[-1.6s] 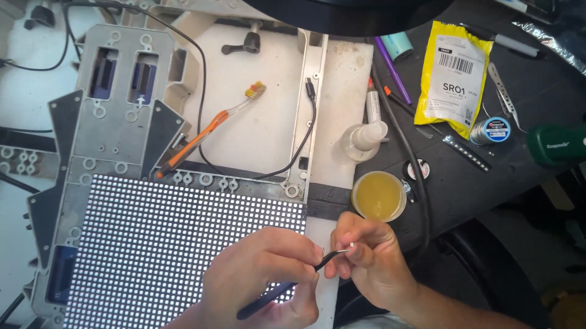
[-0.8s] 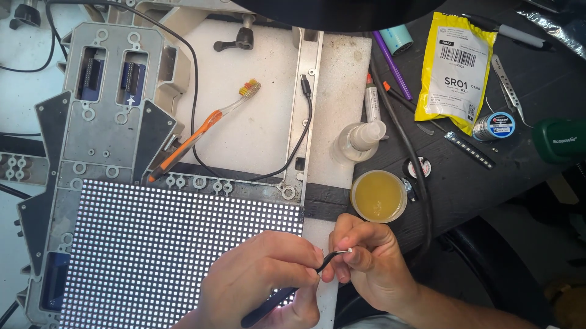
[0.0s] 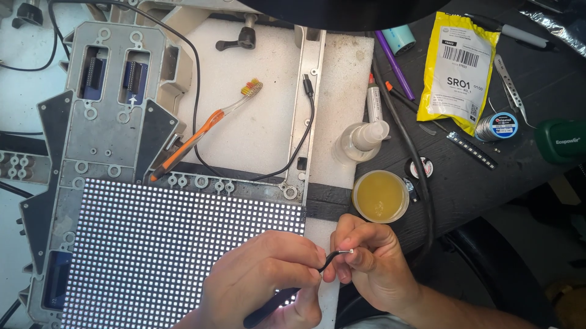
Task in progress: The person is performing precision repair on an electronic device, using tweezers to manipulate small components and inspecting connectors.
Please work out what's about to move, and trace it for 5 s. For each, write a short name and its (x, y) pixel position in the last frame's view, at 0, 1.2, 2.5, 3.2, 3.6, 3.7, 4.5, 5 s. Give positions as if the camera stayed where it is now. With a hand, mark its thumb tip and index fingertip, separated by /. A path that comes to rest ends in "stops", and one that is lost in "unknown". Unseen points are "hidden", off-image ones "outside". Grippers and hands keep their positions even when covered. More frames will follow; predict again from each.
black curved tweezers: (295, 292) (294, 294) (294, 296) (294, 297) (294, 297) (294, 297) (293, 273) (292, 268)
left hand: (324, 279)/(315, 284) (323, 276)/(315, 285) (322, 276)/(317, 287) (321, 277)/(315, 289) (322, 275)/(314, 289) (322, 274)/(313, 290) (321, 274)/(309, 271) (317, 270)/(308, 265)

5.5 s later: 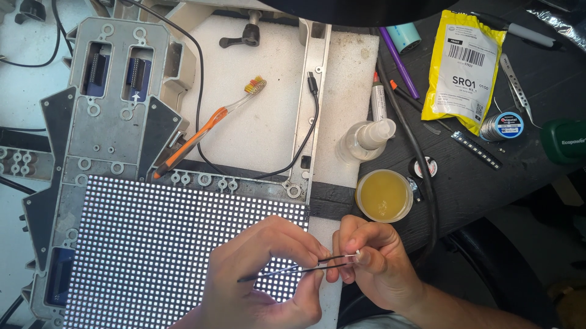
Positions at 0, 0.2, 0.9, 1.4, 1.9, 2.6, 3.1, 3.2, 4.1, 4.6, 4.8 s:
black curved tweezers: (298, 270) (295, 279) (297, 282) (297, 279) (296, 274) (297, 290) (337, 278) (340, 279) (338, 275) stops
left hand: (324, 271)/(313, 267) (330, 271)/(319, 275) (328, 269)/(319, 275) (327, 270)/(319, 273) (322, 269)/(316, 268) (323, 279)/(317, 281) (336, 304)/(338, 294) (337, 307)/(339, 298) (335, 293)/(338, 293) (339, 297)/(339, 292) (334, 302)/(333, 293)

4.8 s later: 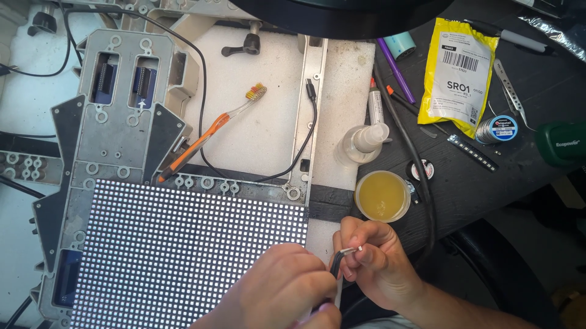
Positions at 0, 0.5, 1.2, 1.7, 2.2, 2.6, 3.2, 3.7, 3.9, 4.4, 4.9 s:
black curved tweezers: (334, 271) (290, 279) (303, 296) (306, 300) (306, 300) (307, 300) (258, 215) (253, 220) (253, 221) (253, 204) (248, 199)
tiny white LED chip: (360, 249) (361, 249) (358, 251) (358, 253) (357, 253) (357, 254) (308, 217) (305, 235) (304, 234) hidden hidden
left hand: (334, 298)/(333, 289) (324, 283)/(307, 255) (329, 297)/(335, 277) (328, 309)/(340, 278) (335, 299)/(339, 277) (332, 299)/(336, 278) (278, 222)/(263, 211) (279, 229)/(272, 219) (278, 229)/(273, 220) (277, 206)/(269, 197) (274, 198)/(267, 190)
right hand: (359, 248)/(353, 249) (360, 249)/(351, 250) (360, 253)/(351, 252) (358, 252)/(352, 253) (358, 253)/(350, 253) (358, 253)/(351, 253) (365, 258)/(341, 261) (353, 295)/(334, 284) (353, 296)/(335, 290) (344, 297)/(337, 304) (336, 296)/(329, 303)

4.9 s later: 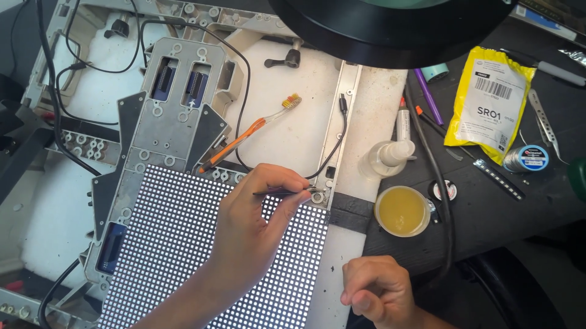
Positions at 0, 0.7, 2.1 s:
black curved tweezers: (285, 193) (284, 191) (322, 253)
left hand: (307, 195)/(302, 186) (305, 194)/(300, 187) (348, 263)/(346, 256)
right hand: (354, 294)/(346, 301) (352, 295)/(342, 299) (353, 257)/(364, 244)

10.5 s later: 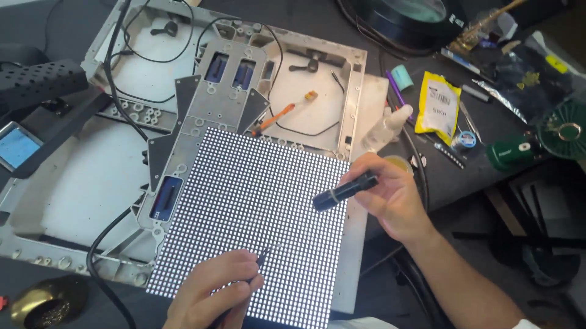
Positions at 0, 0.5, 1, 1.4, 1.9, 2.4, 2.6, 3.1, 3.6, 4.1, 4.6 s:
black curved tweezers: (256, 265) (301, 223) (331, 150) (340, 173) (347, 176) (359, 189) (365, 187) (368, 187) (366, 191) stops
tiny white LED chip: hidden hidden hidden (377, 148) (377, 151) (373, 181) (378, 179) (380, 179) (377, 183) stops
small black flashlight: (345, 191) (342, 178) (358, 172) (356, 163) (361, 167) (366, 166) (367, 165) (369, 168) stops
left hand: (260, 290)/(252, 276) (302, 253)/(298, 232) (354, 158)/(345, 147) (356, 171)/(359, 159) (355, 175)/(362, 165) (337, 211)/(353, 184) (353, 209)/(367, 186) (362, 200)/(373, 189) (358, 202)/(370, 193) stops
right hand: (355, 192)/(352, 179) (357, 181)/(356, 162) (366, 181)/(368, 161) (368, 166)/(363, 154) (374, 171)/(371, 158) (384, 170)/(381, 157) (386, 170)/(382, 160) (384, 177)/(382, 165) stops

